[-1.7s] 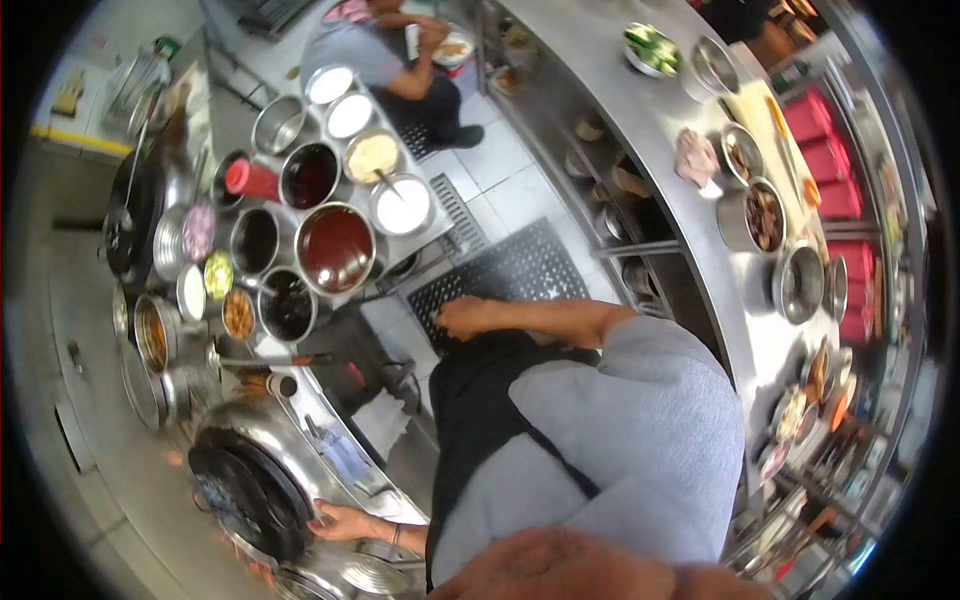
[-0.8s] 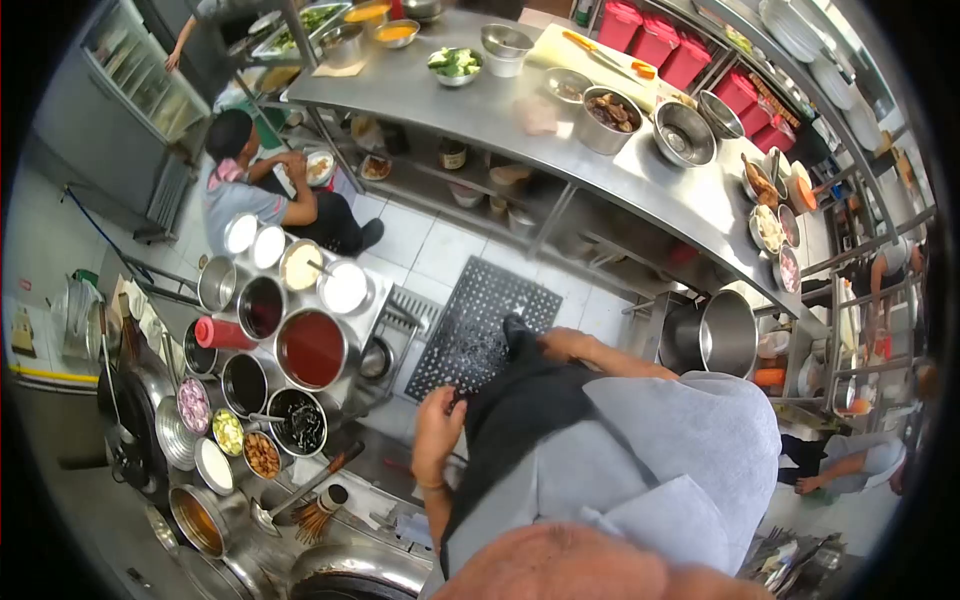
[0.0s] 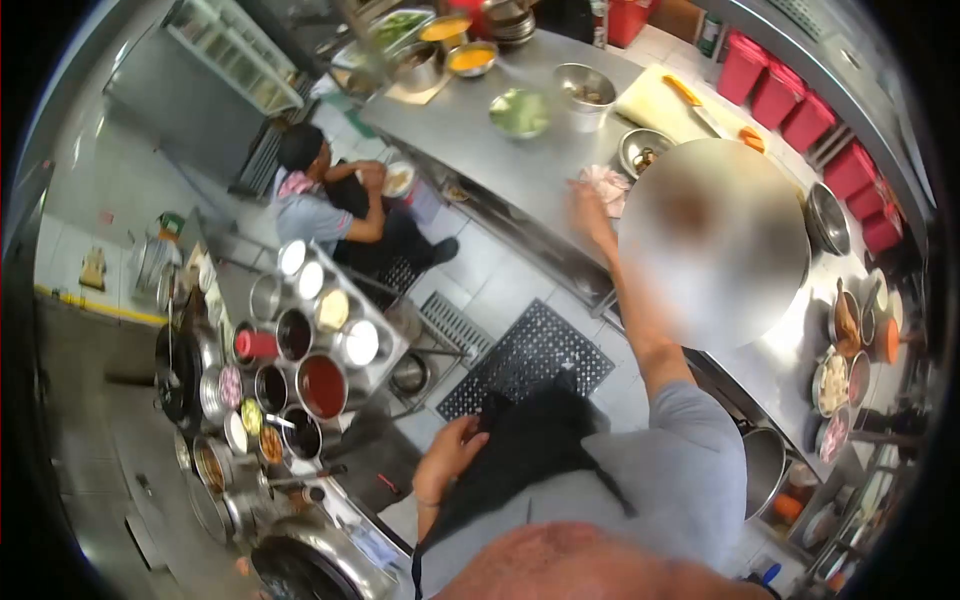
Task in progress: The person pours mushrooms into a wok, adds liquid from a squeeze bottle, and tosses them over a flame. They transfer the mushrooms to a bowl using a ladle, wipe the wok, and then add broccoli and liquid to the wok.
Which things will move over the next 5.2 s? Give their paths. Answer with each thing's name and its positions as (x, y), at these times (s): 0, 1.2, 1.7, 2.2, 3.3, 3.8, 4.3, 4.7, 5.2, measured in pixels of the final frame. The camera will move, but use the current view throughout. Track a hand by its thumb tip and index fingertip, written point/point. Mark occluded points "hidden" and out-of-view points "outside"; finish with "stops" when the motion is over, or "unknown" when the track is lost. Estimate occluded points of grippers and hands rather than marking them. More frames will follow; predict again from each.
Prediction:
small steel bowl: (521, 115) (518, 115) (442, 207) (267, 491) (201, 492) (221, 525) (247, 563) (259, 574) (211, 576)
broccoli florets: (521, 111) (519, 111) (443, 205) (268, 481) (321, 588) stops
left hand: (483, 432)/(475, 417) (473, 396)/(463, 392) (459, 470)/(454, 469) (423, 562)/(420, 560) (480, 555)/(486, 550) (495, 550)/(499, 546) (518, 536)/(520, 538) (551, 511)/(548, 516) (513, 532)/(517, 534)
right hand: (564, 199)/(564, 182) (516, 144)/(518, 145) (471, 221)/(469, 220) (276, 483)/(275, 482) (202, 499)/(195, 496) (189, 509)/(189, 509) (240, 551)/(240, 547) (253, 571)/(240, 565) (207, 561)/(191, 568)

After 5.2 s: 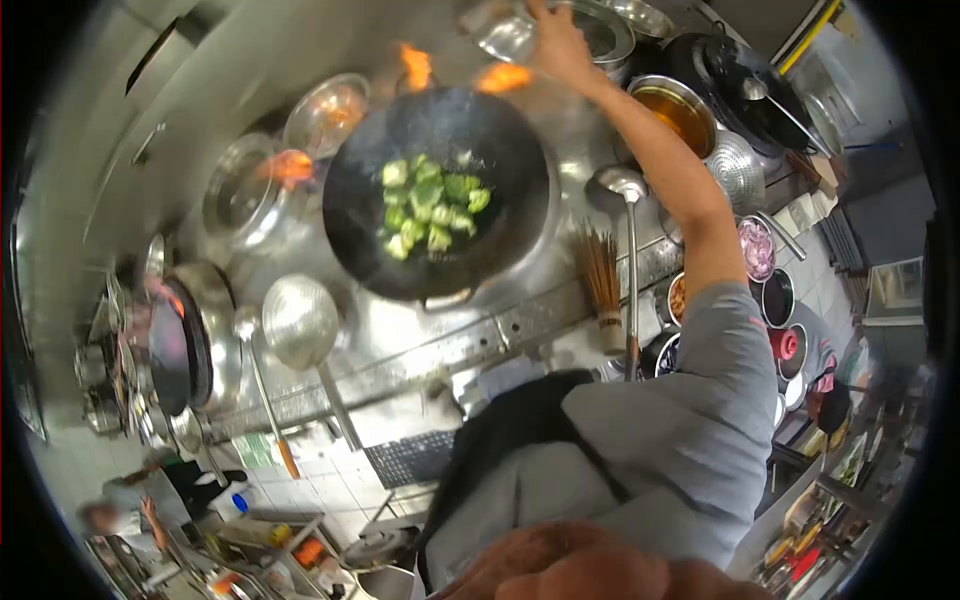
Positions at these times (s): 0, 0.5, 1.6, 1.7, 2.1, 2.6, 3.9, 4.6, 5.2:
small steel bowl: (502, 27) (579, 16) (496, 127) (492, 145) (496, 137) (530, 126) (594, 46) (631, 275) (662, 437)
left hand: (460, 472)/(454, 469) (459, 474)/(454, 478) (467, 303)/(457, 305) (468, 305)/(457, 310) (472, 324)/(459, 335) (472, 308)/(460, 321) (385, 469)/(384, 460) (441, 441)/(443, 432) (503, 450)/(509, 443)
right hand: (541, 38)/outside (593, 32)/(598, 10) (529, 133)/(522, 123) (520, 148)/(512, 139) (522, 143)/(515, 124) (562, 147)/(557, 138) (613, 57)/(610, 15) (636, 318)/(635, 303) (650, 468)/(667, 455)

